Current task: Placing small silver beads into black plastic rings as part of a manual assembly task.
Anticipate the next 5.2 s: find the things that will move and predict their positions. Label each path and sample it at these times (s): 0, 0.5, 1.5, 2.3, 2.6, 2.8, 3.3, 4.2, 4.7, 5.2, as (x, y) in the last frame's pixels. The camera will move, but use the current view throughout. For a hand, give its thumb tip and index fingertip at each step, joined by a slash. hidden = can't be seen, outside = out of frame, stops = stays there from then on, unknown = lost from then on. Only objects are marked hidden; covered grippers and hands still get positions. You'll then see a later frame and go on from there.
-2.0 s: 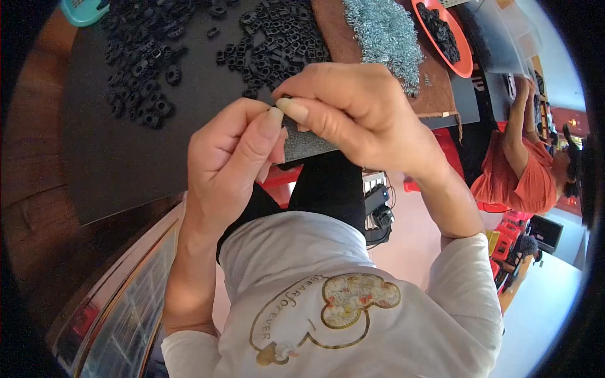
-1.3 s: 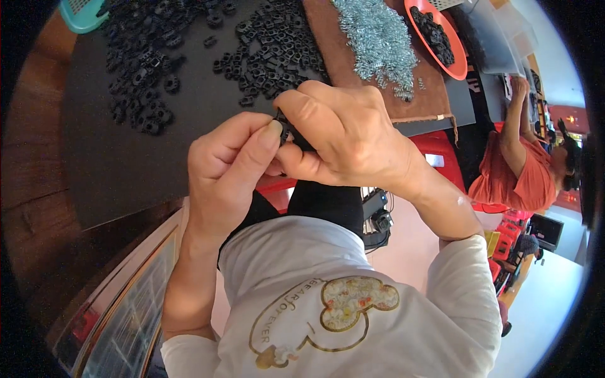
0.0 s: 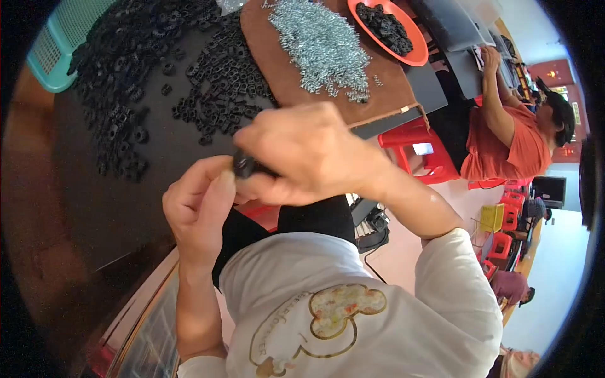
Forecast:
black plastic ring assembly: (243, 165) (381, 16) hidden hidden hidden hidden hidden hidden hidden hidden
black plastic ring housing: hidden hidden hidden hidden hidden (160, 81) (196, 142) (210, 157) (218, 166) (219, 170)
left hand: (222, 174)/(237, 168) (223, 169)/(237, 167) (230, 166)/(243, 171) (229, 166)/(241, 169) (224, 162)/(240, 164) (211, 161)/(230, 162) (174, 152)/(207, 147) (196, 163)/(208, 153) (207, 171)/(217, 162) (206, 172)/(217, 165)
right hand: (255, 176)/(260, 149) (380, 24)/(389, 12) (176, 74)/(172, 69) (169, 80)/(169, 70) (169, 77)/(165, 67) (173, 86)/(169, 73) (219, 154)/(208, 134) (224, 112)/(219, 99) (219, 70)/(198, 65) (203, 103)/(194, 100)

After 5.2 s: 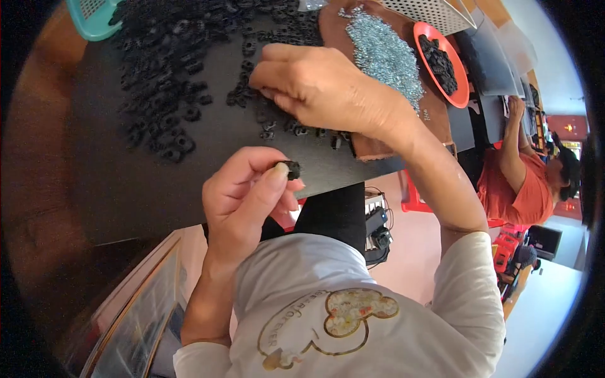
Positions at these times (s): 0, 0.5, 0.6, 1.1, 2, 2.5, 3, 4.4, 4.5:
black plastic ring housing: (290, 170) (293, 174) (288, 174) (285, 173) (266, 163) (274, 165) (274, 164) hidden hidden
left hand: (278, 169)/(286, 165) (280, 174)/(289, 171) (277, 172)/(287, 171) (273, 173)/(284, 167) (251, 161)/(268, 159) (259, 165)/(273, 159) (260, 164)/(275, 160) unknown
right hand: (277, 95)/(267, 89) (260, 88)/(245, 78) (251, 81)/(234, 73) (296, 79)/(281, 69) (392, 71)/(385, 59) (381, 52)/(383, 38) (379, 48)/(377, 34) (406, 58)/(404, 47) (401, 73)/(398, 57)

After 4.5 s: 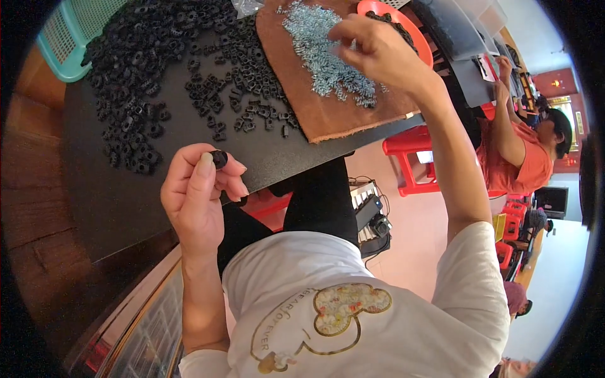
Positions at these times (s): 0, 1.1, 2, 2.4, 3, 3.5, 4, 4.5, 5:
black plastic ring housing: hidden hidden (208, 156) (203, 150) (199, 149) (198, 150) (208, 152) (213, 150) (199, 145)
small silver spring bead: hidden hidden (315, 32) (219, 100) hidden hidden (207, 153) (211, 151) (198, 147)
small black plastic insert: hidden hidden hidden hidden hidden hidden hidden (169, 95) (187, 104)
right hand: (341, 51)/(336, 37) (328, 65)/(320, 48) (322, 36)/(328, 40) (234, 103)/(236, 101) (196, 135)/(189, 118) (197, 137)/(212, 133) (162, 99)/(156, 96) (180, 93)/(173, 88) (200, 102)/(196, 93)

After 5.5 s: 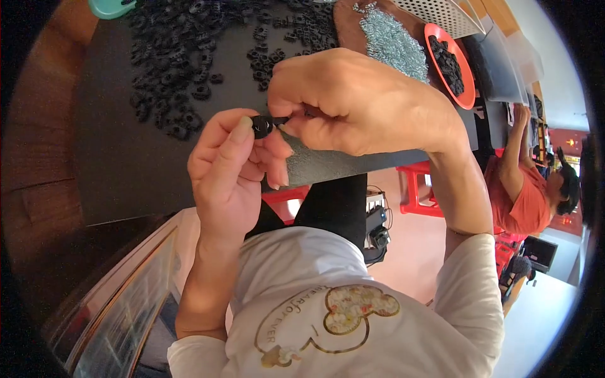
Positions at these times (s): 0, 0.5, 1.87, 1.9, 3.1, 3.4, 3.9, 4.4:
black plastic ring housing: (260, 127) (275, 126) (264, 128) (264, 128) (276, 137) (278, 135) (291, 133) (291, 146)
small silver spring bead: (257, 127) (276, 125) hidden hidden hidden hidden hidden hidden
small black plastic insert: (280, 120) (291, 128) (282, 126) (282, 125) hidden hidden hidden hidden
left hand: (236, 126)/(260, 117) (248, 127)/(271, 115) (241, 127)/(266, 120) (243, 126)/(267, 120) (257, 129)/(276, 126) (260, 129)/(275, 124) (275, 130)/(292, 130) (276, 145)/(288, 136)
right hand: (305, 127)/(307, 115) (311, 138)/(305, 128) (300, 120)/(297, 123) (300, 120)/(297, 123) (308, 144)/(310, 145) (308, 144)/(310, 138) (318, 131)/(319, 130) (322, 144)/(322, 145)

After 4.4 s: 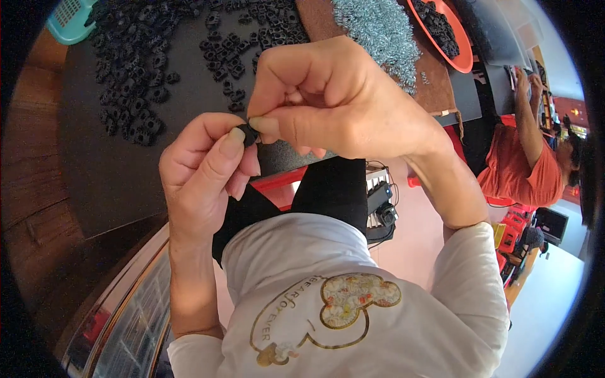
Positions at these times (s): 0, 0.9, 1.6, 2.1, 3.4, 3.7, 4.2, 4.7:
left hand: (228, 138)/(244, 124) (229, 136)/(246, 133) (234, 143)/(250, 135) (223, 145)/(240, 129) (228, 129)/(241, 125) (224, 130)/(240, 126) stops
right hand: (269, 130)/(272, 130) (272, 132)/(247, 103) (279, 124)/(248, 98) (270, 134)/(269, 127) (274, 119)/(278, 122) (271, 115)/(276, 120) (268, 121)/(263, 125) (271, 130)/(271, 121)

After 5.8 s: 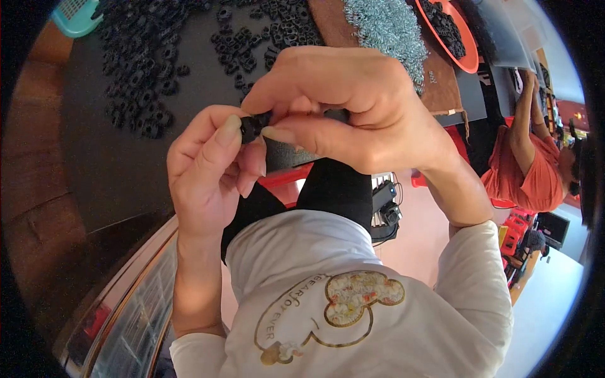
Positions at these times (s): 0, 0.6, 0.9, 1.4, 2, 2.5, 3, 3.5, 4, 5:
black plastic ring housing: (248, 129) (246, 127) (247, 126) (255, 127) (259, 132) (247, 111) (272, 123) (271, 131) (265, 127) (263, 120)
left hand: (220, 119)/(253, 119) (218, 118)/(250, 118) (220, 118)/(250, 119) (232, 128)/(252, 117) (242, 120)/(258, 122) (231, 110)/(250, 108) (253, 124)/(271, 134) (256, 128)/(274, 140) (247, 125)/(270, 132) (257, 127)/(277, 123)
right hand: (279, 126)/(265, 111) (266, 114)/(273, 115) (279, 117)/(275, 111) (283, 125)/(281, 122) (299, 137)/(295, 135) (270, 108)/(277, 118) (280, 156)/(297, 109) (280, 159)/(293, 116) (274, 147)/(276, 102) (278, 139)/(301, 117)

